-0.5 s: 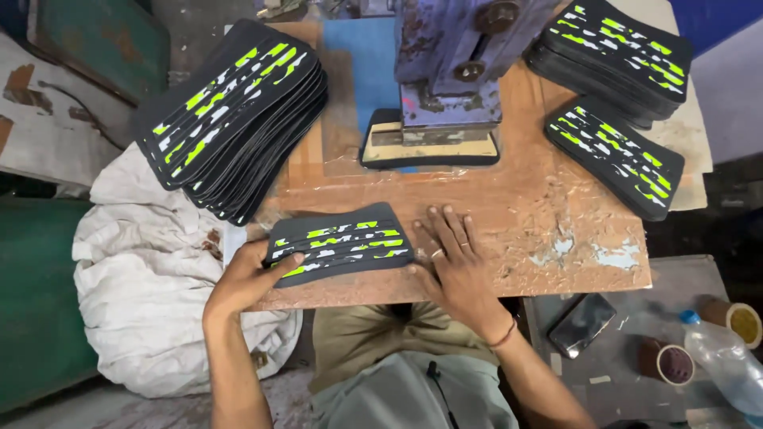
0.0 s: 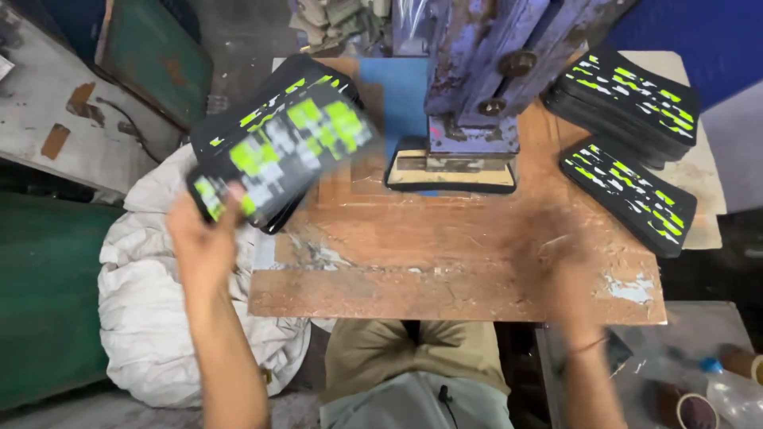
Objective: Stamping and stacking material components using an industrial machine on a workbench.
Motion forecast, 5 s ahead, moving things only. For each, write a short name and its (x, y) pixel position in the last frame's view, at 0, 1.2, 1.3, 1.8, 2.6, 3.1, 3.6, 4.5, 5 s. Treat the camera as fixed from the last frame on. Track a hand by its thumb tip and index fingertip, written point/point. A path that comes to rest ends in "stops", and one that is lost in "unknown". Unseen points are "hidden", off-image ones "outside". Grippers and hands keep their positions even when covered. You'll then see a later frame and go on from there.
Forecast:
black panel with green and white print: (284, 155) (267, 120) (267, 120) (267, 120) (267, 120) (267, 120) hidden hidden hidden
black panel with green and white print: (451, 170) (451, 170) (455, 163) (341, 256) (354, 256) (313, 211) (269, 119) stops
black panel with green and white print: (628, 195) (494, 247) (494, 246) (506, 193) (448, 166) (448, 166) (448, 166) (452, 161) (348, 262)
black panel with green and white print: hidden (626, 187) (626, 187) (626, 187) (626, 187) (626, 187) (506, 252) (484, 242) (485, 173)
left hand: (246, 186)/(239, 186) (395, 186)/(376, 155) (399, 182)/(387, 149) (298, 280)/(301, 268) (313, 267)/(316, 261) (265, 229)/(260, 219) (267, 199)/(248, 184) (398, 181)/(388, 149) (307, 274)/(307, 269)
right hand: (516, 246)/(530, 216) (459, 269)/(471, 240) (459, 270)/(470, 240) (438, 247)/(465, 197) (426, 279)/(435, 236) (513, 257)/(527, 223) (480, 276)/(500, 238) (445, 274)/(462, 234) (424, 228)/(448, 179)

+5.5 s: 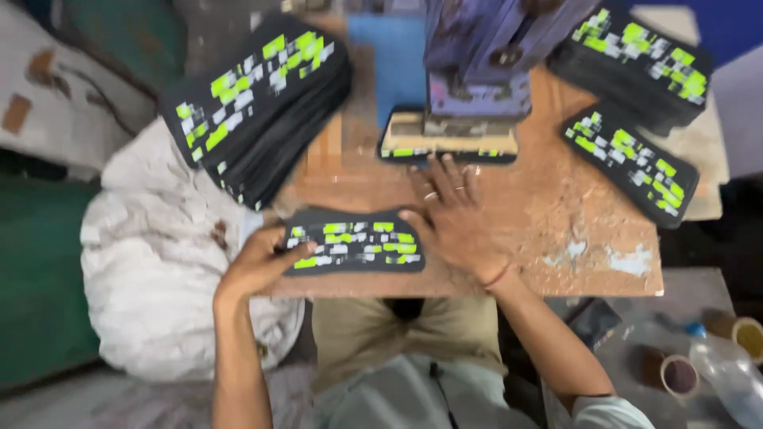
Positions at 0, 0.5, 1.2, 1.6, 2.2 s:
black panel with green and white print: (353, 241) (331, 221) (276, 76) (265, 86) (265, 86)
black panel with green and white print: (629, 162) (629, 162) (626, 166) (502, 222) (503, 222)
left hand: (313, 250)/(312, 247) (282, 232)/(279, 220) (276, 149)/(220, 40) (352, 165)/(318, 114) (398, 165)/(392, 137)
right hand: (404, 220)/(416, 173) (436, 271)/(443, 229) (591, 183)/(611, 153) (464, 254)/(489, 212) (463, 255)/(482, 218)

